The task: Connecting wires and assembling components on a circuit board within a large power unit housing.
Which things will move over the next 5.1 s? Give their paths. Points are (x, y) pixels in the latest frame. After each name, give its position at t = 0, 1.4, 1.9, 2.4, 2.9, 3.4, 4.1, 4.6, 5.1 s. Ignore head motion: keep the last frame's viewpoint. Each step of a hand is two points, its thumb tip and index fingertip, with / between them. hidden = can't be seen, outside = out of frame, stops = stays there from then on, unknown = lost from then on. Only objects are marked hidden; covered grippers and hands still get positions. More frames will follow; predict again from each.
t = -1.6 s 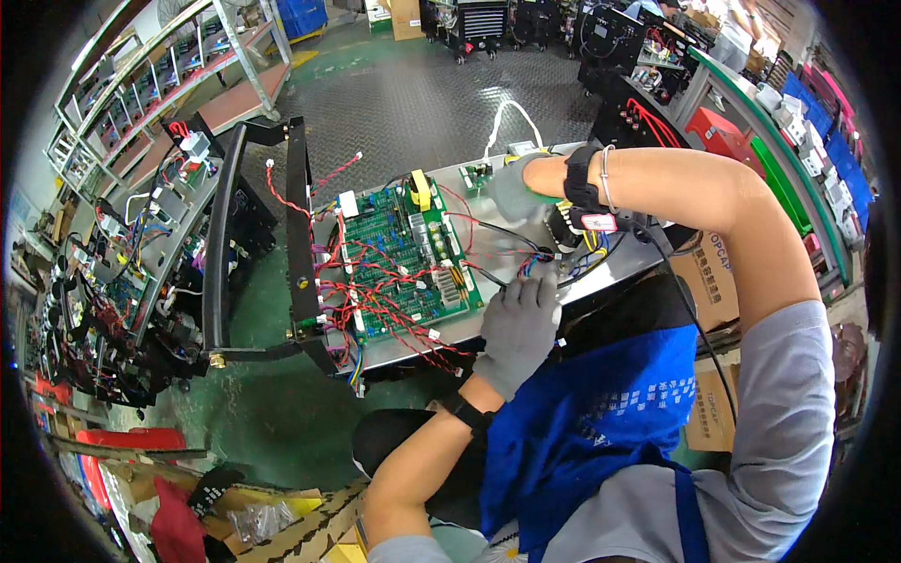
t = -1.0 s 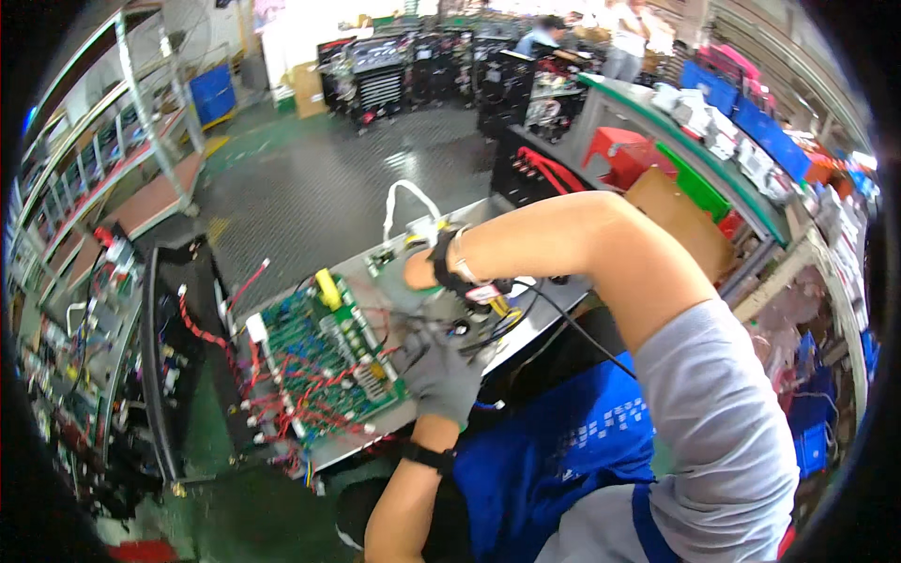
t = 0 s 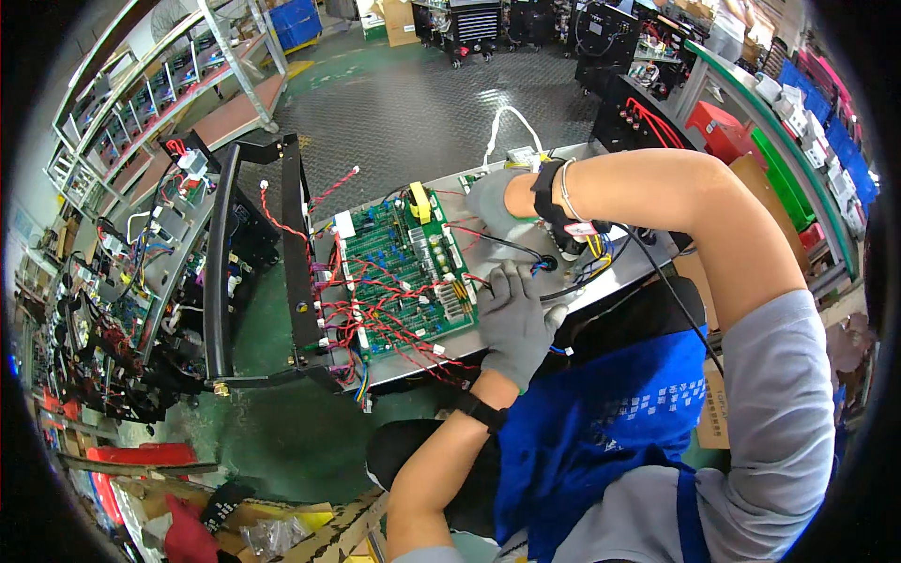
red and blue wire pair: (536, 266) (536, 266) (536, 266) (536, 266) (514, 255) (518, 251) (502, 218) (498, 206) (491, 206)
left hand: (558, 305)/(520, 266) (560, 302)/(523, 264) (558, 306)/(526, 266) (543, 321)/(528, 302) (547, 312)/(533, 290) (439, 241)/(399, 211) (541, 278)/(510, 246) (543, 285)/(514, 269) (544, 287)/(517, 272)
right hand: (497, 226)/(495, 215) (474, 184)/(473, 184) (519, 209)/(513, 196) (512, 209)/(501, 193) (543, 237)/(544, 225) (465, 227)/(463, 233) (451, 189)/(442, 185) (450, 210)/(465, 206) (447, 209)/(466, 206)

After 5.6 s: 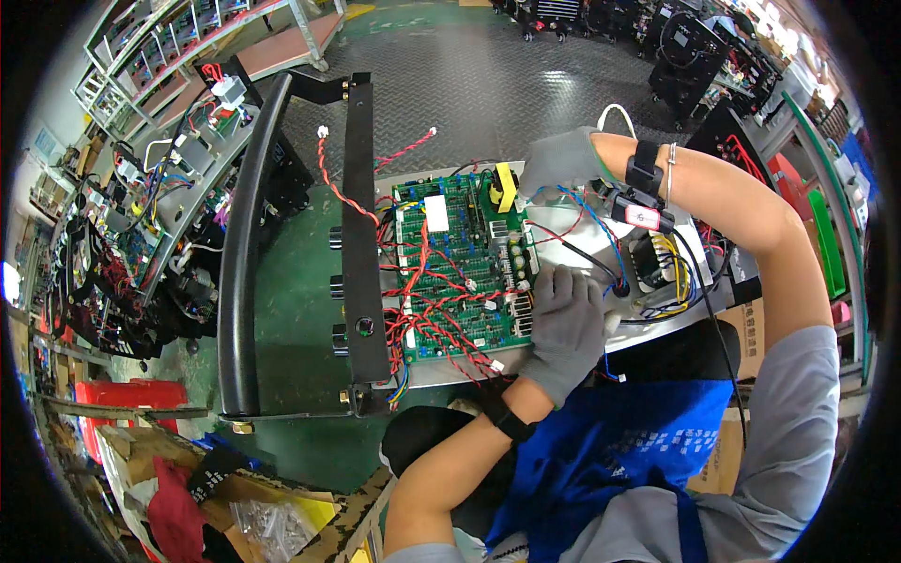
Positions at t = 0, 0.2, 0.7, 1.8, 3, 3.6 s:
red and blue wire pair: (597, 218) (595, 219) (580, 228) (517, 197) stops
short yellow and blue wire harness: (629, 181) (629, 181) (629, 181) (629, 181) (645, 142) hidden
left hand: (611, 315)/(590, 291) (610, 314)/(590, 291) (611, 316)/(592, 290) (604, 314)/(591, 291) (627, 273)/(614, 244) (646, 292)/(614, 236)
right hand: (528, 197)/(548, 198) (527, 199)/(548, 201) (529, 204)/(536, 204) (581, 148)/(581, 143) (634, 108)/(619, 109) (548, 226)/(543, 220)

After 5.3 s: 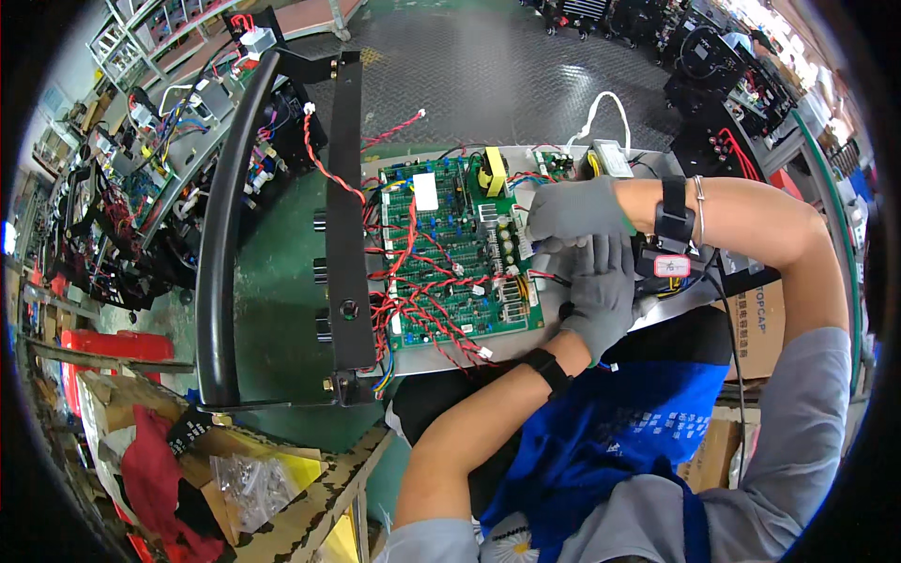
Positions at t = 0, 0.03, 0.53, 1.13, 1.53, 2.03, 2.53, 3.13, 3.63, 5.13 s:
short yellow and blue wire harness: (588, 172) (583, 171) (563, 225) (583, 185) (560, 235) (557, 236) (579, 186) (555, 239) (560, 246) (564, 212)
long yellow and blue wire harness: (673, 284) (673, 284) (673, 284) (673, 284) (673, 284) (673, 284) (673, 284) (673, 284) (673, 284) (662, 243)
left hand: (644, 298)/(617, 238) (645, 299)/(616, 237) (646, 295)/(617, 231) (650, 298)/(619, 239) (647, 296)/(625, 243) (645, 300)/(622, 242) (646, 300)/(619, 244) (643, 296)/(621, 240) (650, 298)/(615, 238) (645, 308)/(609, 270)
right hand: (530, 244)/(545, 253) (533, 247)/(547, 254) (530, 241)/(541, 251) (545, 255)/(542, 254) (515, 238)/(530, 254) (523, 241)/(539, 248) (505, 245)/(526, 260) (515, 236)/(539, 250) (518, 243)/(534, 251) (656, 244)/(643, 225)

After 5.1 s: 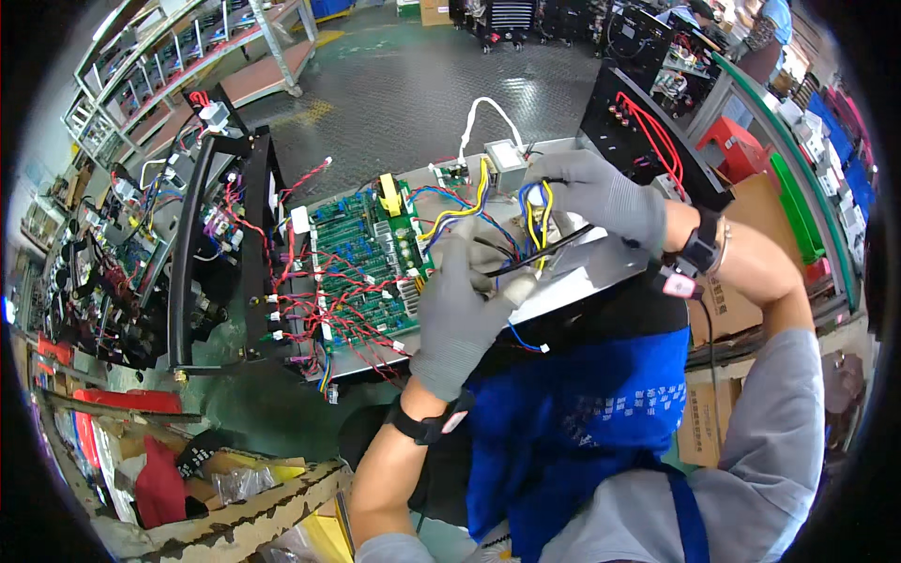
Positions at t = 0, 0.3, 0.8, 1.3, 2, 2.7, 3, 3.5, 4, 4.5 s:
long yellow and blue wire harness: (536, 208) (501, 212) (518, 134) (501, 188) (477, 261) (473, 274) (453, 262) (498, 268) (523, 245) (535, 210)
black sleeved cable: (556, 246) (530, 240) (572, 276) (545, 273) (546, 256) (548, 240) (527, 235) (498, 229) (474, 224) (503, 156)
left hand: (532, 269)/(497, 245) (508, 275)/(492, 264) (489, 249)/(428, 211) (478, 284)/(455, 270) (433, 283)/(428, 278) (430, 313)/(420, 289) (417, 283)/(407, 261) (449, 298)/(446, 273) (436, 263)/(433, 246) (432, 253)/(426, 248)
right hand: (537, 212)/(523, 200) (510, 195)/(496, 189) (494, 130)/(470, 136) (511, 256)/(508, 247) (545, 249)/(508, 223) (458, 319)/(441, 302) (460, 294)/(438, 255) (481, 306)/(465, 280) (480, 323)/(481, 317) (455, 279)/(462, 274)

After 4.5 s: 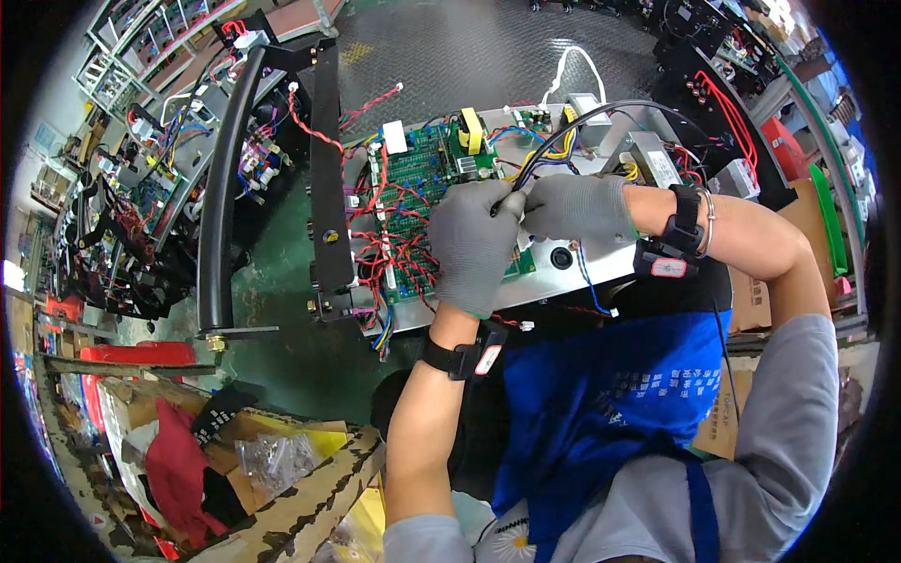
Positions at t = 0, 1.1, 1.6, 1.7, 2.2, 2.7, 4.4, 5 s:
long yellow and blue wire harness: (619, 172) (615, 188) (552, 236) (594, 212) stops
black sleeved cable: (598, 111) (607, 131) (607, 124) (587, 169) stops
blue wire with white connector: (590, 286) (590, 286) (590, 286) (590, 286) (590, 286) (600, 246) (536, 214) hidden
left hand: (520, 200)/(511, 194) (499, 183)/(493, 166) (503, 197)/(495, 179) (551, 230)/(538, 206) (600, 298)/(601, 286) (607, 274)/(609, 259) (488, 153)/(472, 155) (468, 149)/(463, 135)
right hand: (537, 231)/(541, 228) (523, 236)/(535, 246) (558, 216)/(544, 200) (608, 215)/(588, 197) (664, 275)/(653, 264) (627, 280)/(606, 257) (501, 236)/(500, 220) (504, 143)/(496, 138)

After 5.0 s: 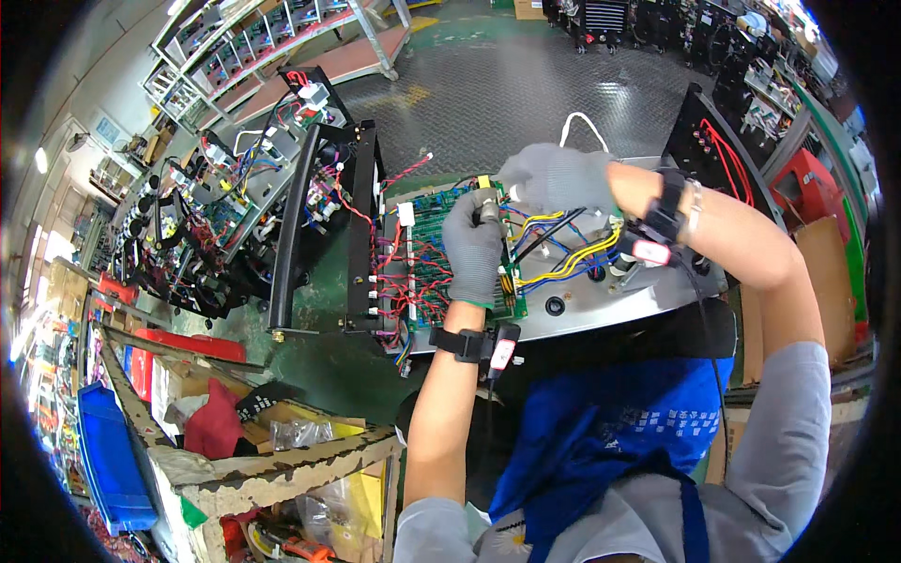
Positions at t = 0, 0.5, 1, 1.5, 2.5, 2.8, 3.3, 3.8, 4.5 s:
thin red wire with white connector: (504, 197) (522, 182) (512, 176) (516, 214) (528, 236) (531, 236) (533, 239) (536, 238) hidden
left hand: (496, 202)/(493, 190) (508, 169)/(507, 172) (506, 160)/(493, 151) (574, 259)/(578, 252) (590, 277)/(588, 261) (593, 275)/(588, 260) (591, 271)/(587, 255) (590, 270)/(585, 252) (525, 247)/(516, 224)
right hand: (521, 198)/(518, 194) (532, 201)/(525, 188) (522, 171)/(529, 184) (515, 209)/(517, 215) (525, 226)/(538, 224) (523, 227)/(540, 225) (525, 234)/(536, 231) (527, 232)/(537, 222) (522, 223)/(542, 212)

